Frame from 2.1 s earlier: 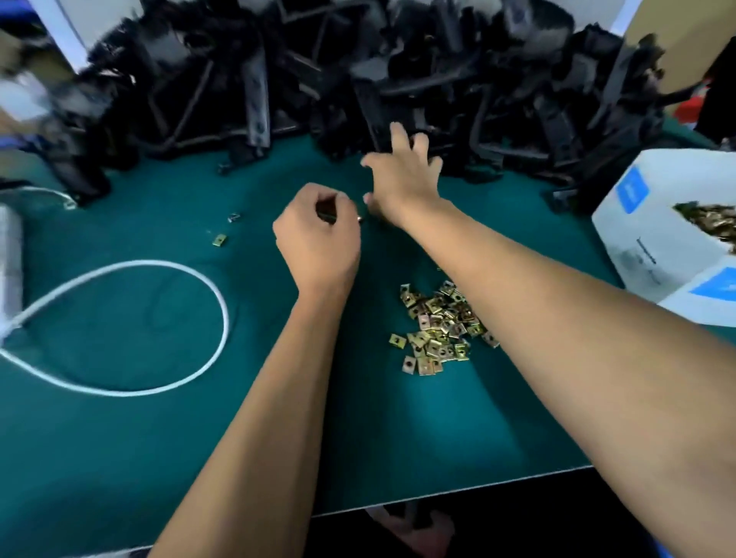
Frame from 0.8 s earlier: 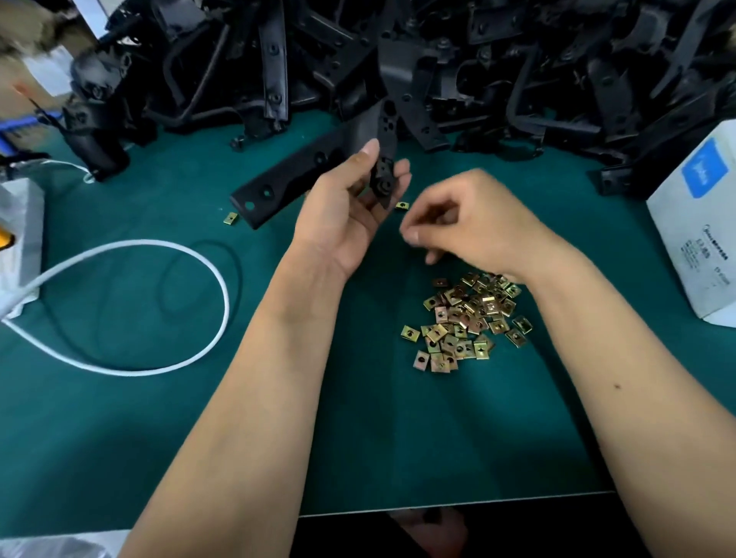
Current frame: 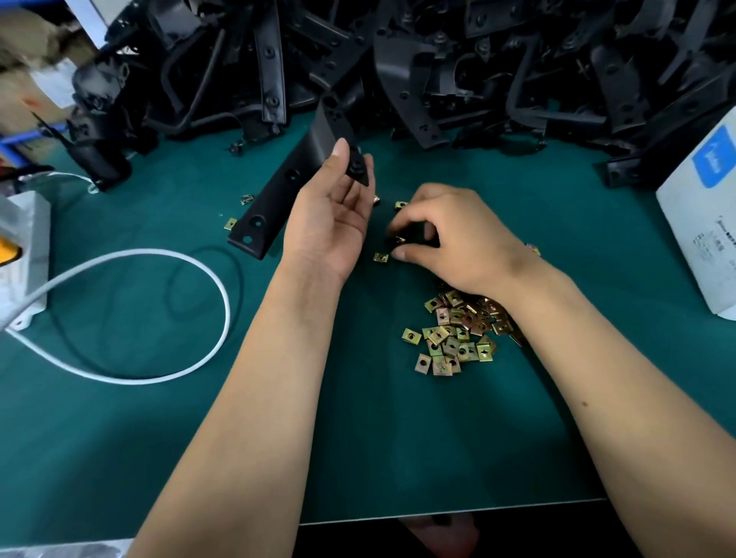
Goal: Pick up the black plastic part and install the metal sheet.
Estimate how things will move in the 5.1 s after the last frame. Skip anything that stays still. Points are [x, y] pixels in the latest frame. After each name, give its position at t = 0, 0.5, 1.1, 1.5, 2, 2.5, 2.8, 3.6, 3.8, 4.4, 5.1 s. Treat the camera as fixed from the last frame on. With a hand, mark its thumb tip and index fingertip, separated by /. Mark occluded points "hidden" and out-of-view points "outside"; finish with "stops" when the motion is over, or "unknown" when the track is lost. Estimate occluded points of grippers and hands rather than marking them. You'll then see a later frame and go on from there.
black plastic bracket: [305, 167] [342, 161] [362, 163] [365, 165] [357, 158] [353, 154] [310, 156] [367, 167] [367, 167] [368, 169] [378, 170]
small brass metal clip: [381, 258] [381, 258] [381, 258] [381, 258] [381, 258] [381, 258] [395, 234] [437, 162] stops
small brass metal clip: [399, 240] [420, 189] [425, 181] [428, 182] [419, 176] [409, 179] [358, 150] [413, 198] [414, 196] [414, 200] [425, 198]
left hand: [355, 153]/[361, 161] [388, 165]/[383, 168] [403, 173]/[401, 177] [409, 178]/[405, 180] [398, 173]/[390, 174] [397, 176]/[387, 176] [348, 150]/[369, 155] [402, 189]/[412, 189] [402, 186]/[414, 188] [403, 190]/[414, 196] [416, 189]/[431, 195]
right hand: [391, 252]/[386, 234] [431, 188]/[414, 182] [430, 177]/[439, 171] [430, 180]/[450, 174] [427, 178]/[418, 185] [416, 184]/[408, 196] [370, 265]/[381, 258] [440, 168]/[440, 158] [446, 165]/[450, 149] [442, 169]/[449, 148] [475, 152]/[457, 143]

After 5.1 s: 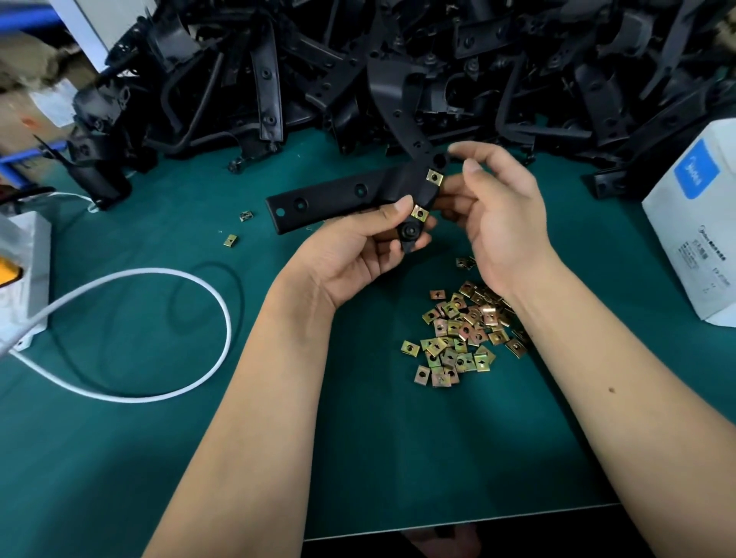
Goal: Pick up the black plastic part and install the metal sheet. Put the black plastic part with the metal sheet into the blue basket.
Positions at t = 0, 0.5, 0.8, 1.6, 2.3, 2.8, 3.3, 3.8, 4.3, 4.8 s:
black plastic bracket: [374, 188] [379, 190] [425, 167] outside hidden hidden hidden hidden hidden hidden
black plastic bracket: [396, 104] [396, 104] [396, 104] [396, 104] [396, 104] [396, 104] [396, 104] [339, 107] [309, 205] [355, 240]
left hand: [411, 204]/[426, 210] [417, 211]/[421, 212] [468, 204]/[462, 193] outside outside outside [357, 190]/[363, 188] [323, 144]/[331, 166] [320, 179]/[316, 152] [382, 184]/[391, 179]
right hand: [467, 168]/[449, 160] [444, 166]/[454, 165] [483, 149]/[518, 137] outside outside outside [415, 200]/[406, 143] [356, 187]/[318, 179] [449, 267]/[441, 246] [435, 220]/[429, 216]

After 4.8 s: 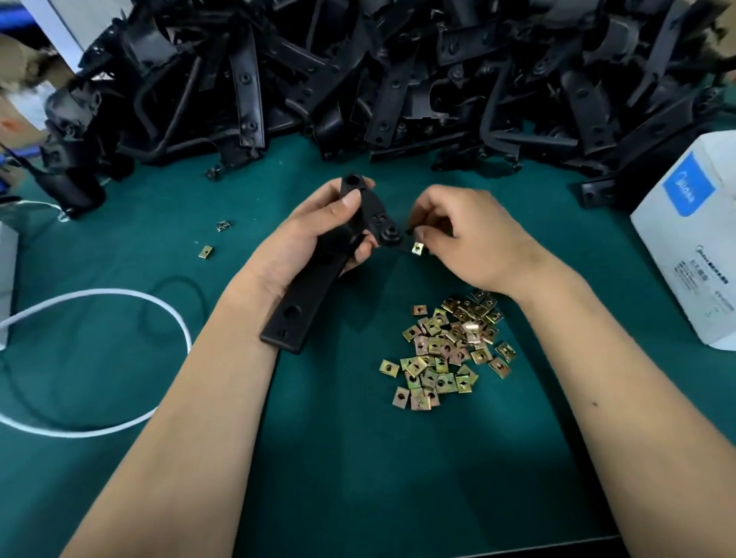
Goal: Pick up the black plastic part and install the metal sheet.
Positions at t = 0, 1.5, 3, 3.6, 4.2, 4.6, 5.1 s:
black plastic bracket: [333, 253] [336, 269] [323, 255] [320, 255] [325, 261] stops
small brass metal clip: [417, 247] [397, 213] [350, 190] [344, 187] [357, 196] stops
small brass metal clip: hidden hidden [383, 257] [394, 242] [395, 219] [387, 221] [389, 223]
left hand: [360, 195]/[370, 189] [385, 228]/[399, 203] [372, 229]/[359, 210] [368, 225]/[356, 211] [376, 243]/[364, 219] [376, 245]/[365, 220] [383, 247]/[366, 222]
right hand: [418, 231]/[412, 227] [402, 213]/[404, 202] [405, 249]/[398, 235] [395, 238]/[394, 234] [400, 217]/[397, 206] [391, 213]/[398, 203] [389, 217]/[404, 210]

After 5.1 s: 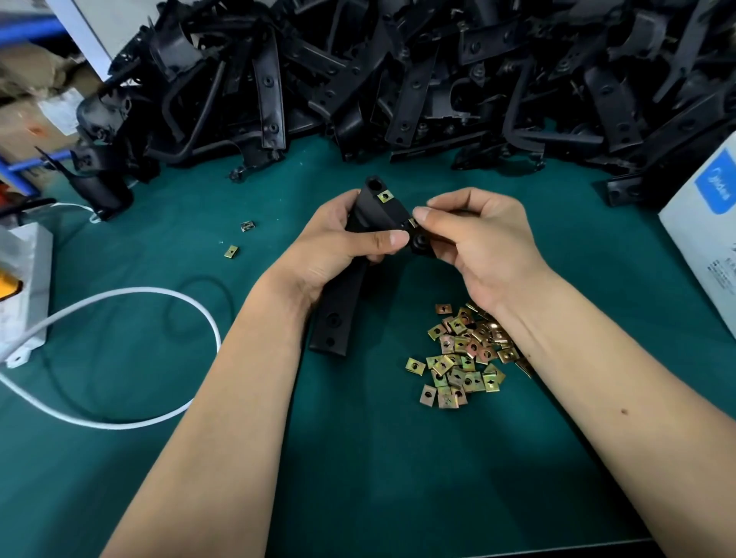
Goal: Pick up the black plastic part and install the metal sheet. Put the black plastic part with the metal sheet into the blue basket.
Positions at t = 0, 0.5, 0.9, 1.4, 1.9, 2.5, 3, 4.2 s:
black plastic bracket: [354, 261] [357, 251] [360, 246] [382, 229] outside outside hidden hidden
small brass metal clip: [385, 196] [372, 181] [374, 182] hidden hidden hidden hidden hidden
small brass metal clip: [413, 222] [399, 204] [400, 209] hidden hidden hidden hidden hidden
left hand: [408, 246]/[390, 221] [399, 219]/[383, 206] [372, 192]/[377, 182] [394, 177]/[390, 175] outside outside outside [310, 185]/[329, 202]
right hand: [413, 216]/[429, 209] [421, 197]/[417, 197] [382, 225]/[401, 221] [410, 199]/[418, 201] outside outside outside [374, 144]/[369, 140]

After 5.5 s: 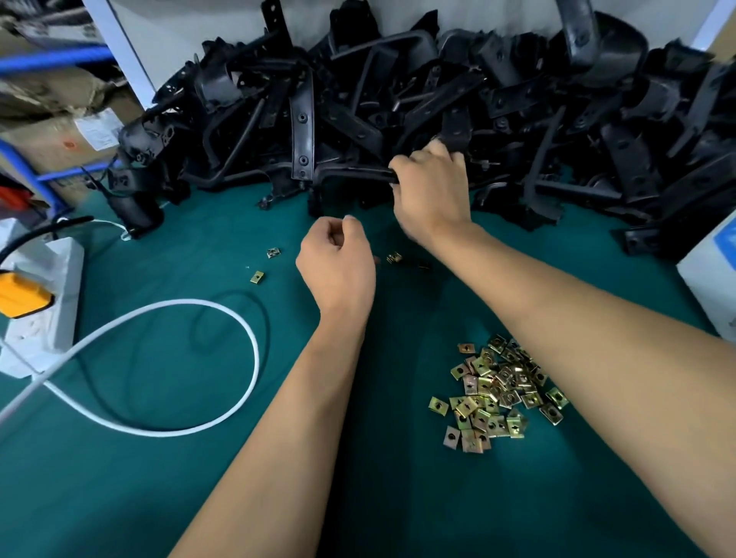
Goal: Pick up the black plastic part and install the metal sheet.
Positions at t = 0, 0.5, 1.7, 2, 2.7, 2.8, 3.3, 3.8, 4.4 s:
black plastic bracket: [362, 178] [359, 220] [409, 242] [417, 254] [423, 252] [424, 252] [441, 255] [340, 213] [416, 237]
small brass metal clip: hidden hidden [479, 266] [458, 256] [449, 263] [451, 263] [452, 264] [361, 213] [433, 247]
small brass metal clip: [424, 267] [424, 267] [424, 267] [424, 267] [424, 267] [424, 267] [424, 267] [423, 264] [466, 262]
left hand: [345, 222]/[359, 235] [354, 193]/[363, 200] [398, 229]/[369, 217] [451, 265]/[418, 214] [470, 278]/[421, 205] [472, 280]/[424, 206] [472, 304]/[441, 215] [388, 221]/[319, 178] [453, 274]/[413, 203]
right hand: [405, 181]/[399, 173] [417, 229]/[396, 239] [480, 257]/[473, 259] [468, 255]/[457, 257] [457, 266]/[454, 264] [457, 267]/[457, 265] [456, 266]/[467, 252] [431, 278]/[420, 256] [471, 254]/[463, 263]

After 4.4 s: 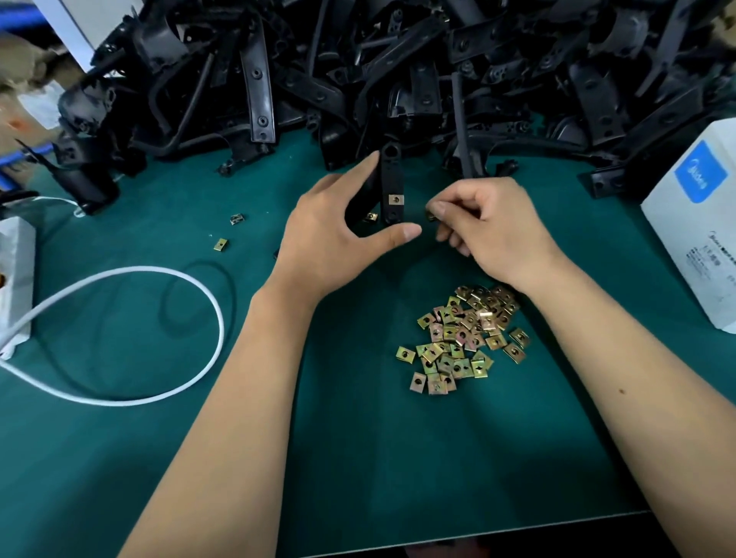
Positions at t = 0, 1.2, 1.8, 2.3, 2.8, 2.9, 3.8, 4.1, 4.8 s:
black plastic bracket: [377, 190] [353, 179] [372, 190] [406, 206] [405, 222] [402, 225] [395, 203] [400, 198] outside
small brass metal clip: [396, 199] [375, 187] [390, 200] [424, 219] [423, 232] [421, 234] [411, 214] [501, 194] outside
small brass metal clip: [430, 213] hidden [413, 259] stops
small yellow-green metal clip: [405, 354] [402, 352] [424, 254] [441, 183] [437, 198] [435, 201] [409, 178] [414, 174] outside
left hand: [415, 225]/[374, 155] [397, 211]/[346, 149] [409, 226]/[363, 154] [442, 249]/[407, 165] [438, 265]/[410, 178] [433, 268]/[410, 183] [435, 244]/[387, 162] [443, 239]/[391, 158] outside
right hand: [436, 205]/[428, 215] [393, 363]/[395, 333] [427, 192]/[417, 178] [448, 190]/[446, 180] [444, 203]/[456, 181] [439, 206]/[455, 184] [417, 211]/[410, 216] [411, 205]/[416, 229] outside

